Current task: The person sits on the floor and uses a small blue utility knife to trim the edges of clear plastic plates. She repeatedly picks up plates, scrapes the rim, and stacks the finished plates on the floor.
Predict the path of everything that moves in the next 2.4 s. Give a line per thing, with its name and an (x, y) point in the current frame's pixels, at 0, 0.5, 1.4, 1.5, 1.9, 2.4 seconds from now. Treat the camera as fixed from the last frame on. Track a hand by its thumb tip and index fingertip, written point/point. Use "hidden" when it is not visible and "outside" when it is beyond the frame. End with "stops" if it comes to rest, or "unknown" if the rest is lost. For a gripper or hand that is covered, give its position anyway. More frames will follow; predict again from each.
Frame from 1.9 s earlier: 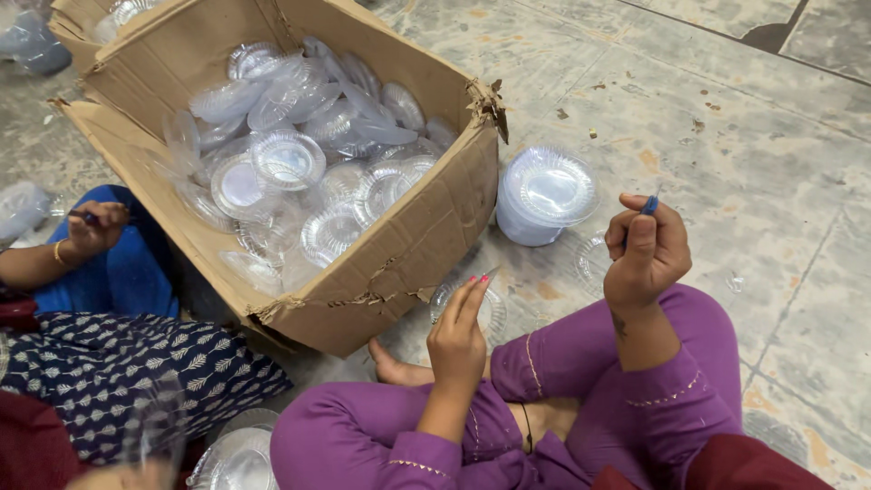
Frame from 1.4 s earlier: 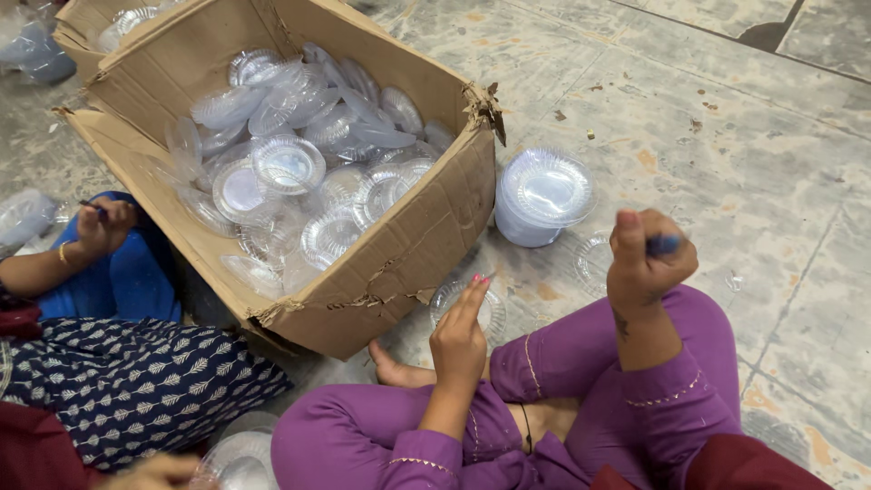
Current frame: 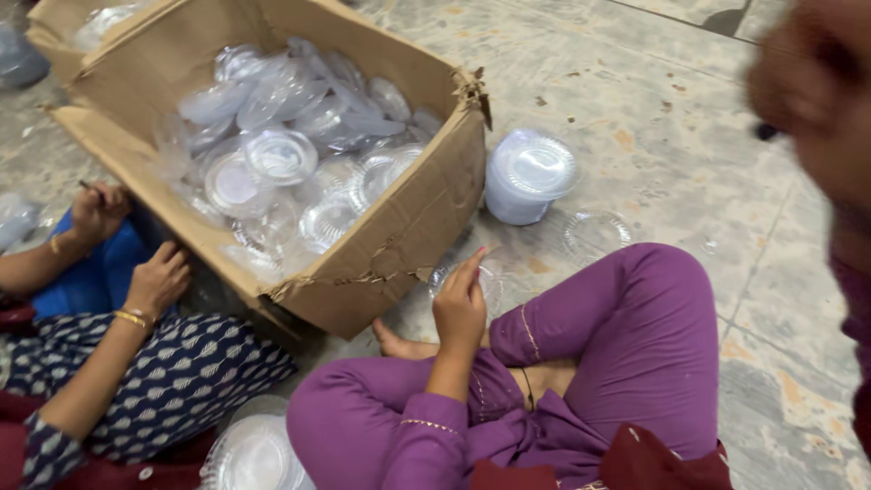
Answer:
small blue utility knife: (769, 129) (631, 110) (555, 258) (538, 231) (521, 265) (525, 260)
clear plastic plate: (476, 265) (477, 267) (474, 286) (487, 287) (497, 316) (480, 287)
left hand: (476, 275)/(481, 250) (479, 273)/(482, 251) (477, 259)/(471, 252) (471, 258)/(465, 259) (477, 264)/(467, 278) (456, 264)/(437, 268)
right hand: (796, 9)/(753, 75) (589, 97)/(573, 113) (544, 237)/(532, 236) (535, 225)/(522, 224) (515, 245)/(502, 249) (506, 257)/(505, 246)

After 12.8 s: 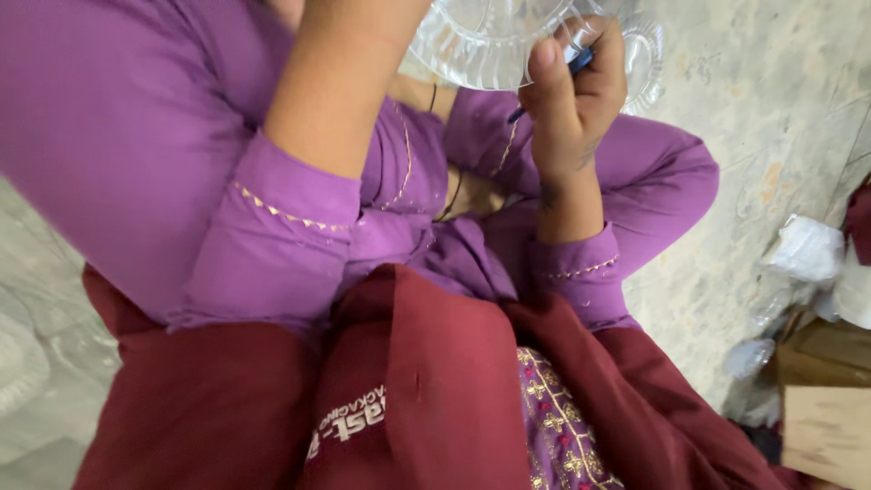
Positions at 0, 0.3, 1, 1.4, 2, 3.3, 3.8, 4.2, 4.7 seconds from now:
small blue utility knife: (561, 76) (610, 77) outside (512, 32) (666, 38) (575, 55) (550, 38) (541, 36) (560, 21)
clear plastic plate: (487, 20) (644, 6) hidden hidden (748, 11) stops
clear plastic plate: hidden hidden outside outside outside (457, 40) (450, 10) outside outside
right hand: (554, 59)/(566, 37) (726, 2)/(687, 21) outside outside outside (499, 176)/(561, 75) (472, 139)/(536, 49) (480, 101)/(528, 50) (499, 107)/(538, 34)

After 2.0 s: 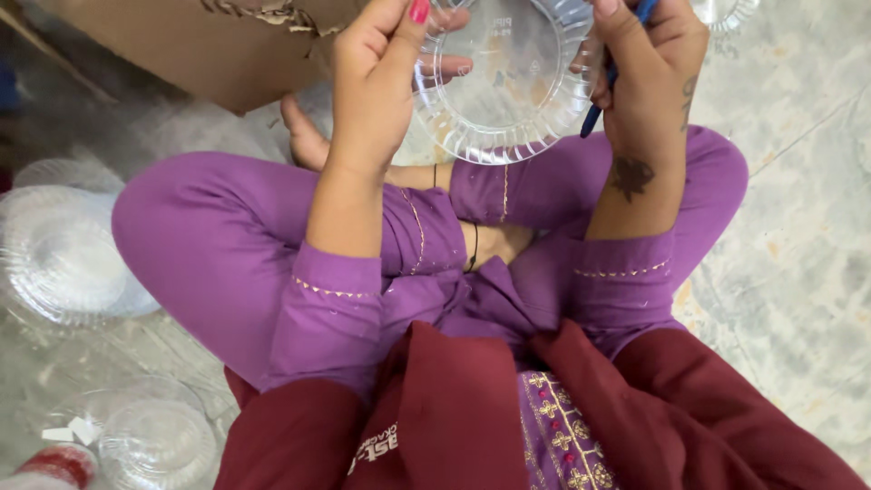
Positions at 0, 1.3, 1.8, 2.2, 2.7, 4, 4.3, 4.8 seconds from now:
small blue utility knife: (615, 65) (529, 113) (512, 103) (507, 103) (514, 89) (512, 89) (501, 85) (508, 91)
clear plastic plate: (504, 71) (435, 134) (428, 113) (419, 91) (424, 96) (416, 81) stops
left hand: (418, 8)/outside (388, 32)/(396, 18) (380, 28)/(388, 19) (366, 17)/(373, 4) (371, 14)/(377, 2) (363, 6)/outside stops
right hand: (610, 1)/(603, 13) (496, 227)/(526, 130) (473, 201)/(507, 113) (471, 170)/(506, 113) (481, 172)/(507, 100) (449, 177)/(503, 102) (440, 171)/(495, 101) (447, 167)/(499, 106)

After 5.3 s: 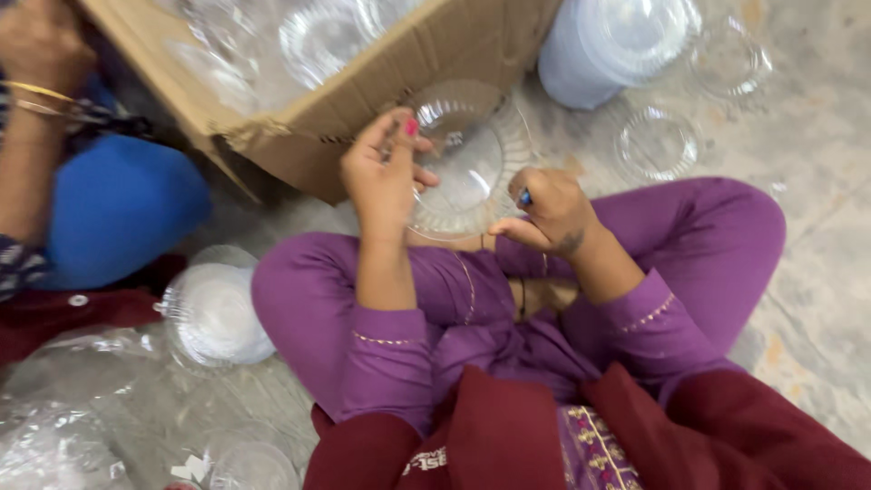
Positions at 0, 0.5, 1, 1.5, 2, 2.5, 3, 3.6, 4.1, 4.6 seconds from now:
small blue utility knife: (525, 199) (551, 176) (545, 180) (545, 174) (533, 177) (523, 180) (515, 183) (510, 185) (510, 179) (504, 186)
clear plastic plate: (463, 163) (473, 172) (465, 164) (466, 166) (457, 159) (453, 154) (447, 146) (450, 141) (457, 131) (461, 124)
left hand: (410, 125)/(409, 113) (421, 121)/(420, 111) (407, 120)/(404, 104) (407, 120)/(405, 104) (396, 122)/(398, 111) (392, 121)/(391, 111) (388, 124)/(387, 114) (390, 126)/(388, 117) (394, 126)/(392, 117) (392, 121)/(386, 108)
right hand: (490, 234)/(522, 194) (509, 260)/(551, 182) (502, 250)/(542, 187) (500, 252)/(541, 175) (485, 245)/(535, 177) (485, 235)/(525, 173) (477, 219)/(515, 178) (469, 219)/(513, 179) (473, 207)/(513, 172) (470, 208)/(507, 180)

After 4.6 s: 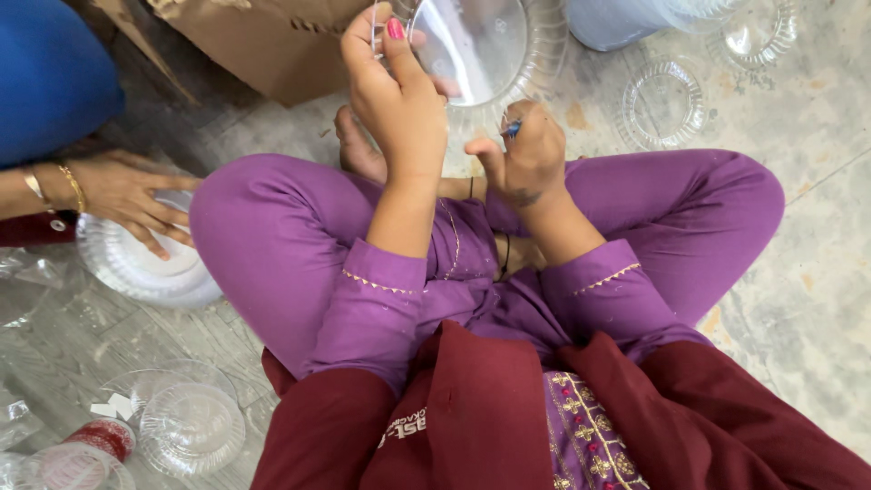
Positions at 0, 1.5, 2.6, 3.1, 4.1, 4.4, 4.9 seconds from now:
small blue utility knife: (513, 129) (475, 103) hidden (390, 89) (390, 89) (390, 89) hidden
clear plastic plate: (476, 41) (470, 26) outside outside (489, 98) (455, 76) (440, 104)
clear plastic plate: (663, 105) (663, 105) (663, 105) (663, 105) (559, 105) (508, 152) (508, 152)
left hand: (391, 20)/outside (401, 10)/outside outside outside (459, 97)/(453, 85) (435, 93)/(427, 90) (409, 72)/(400, 68)
right hand: (468, 149)/(512, 121) (475, 119)/(473, 127) (449, 209)/(465, 197) (455, 196)/(470, 182) (551, 124)/(578, 36) (551, 73)/(551, 77) (498, 106)/(486, 77)

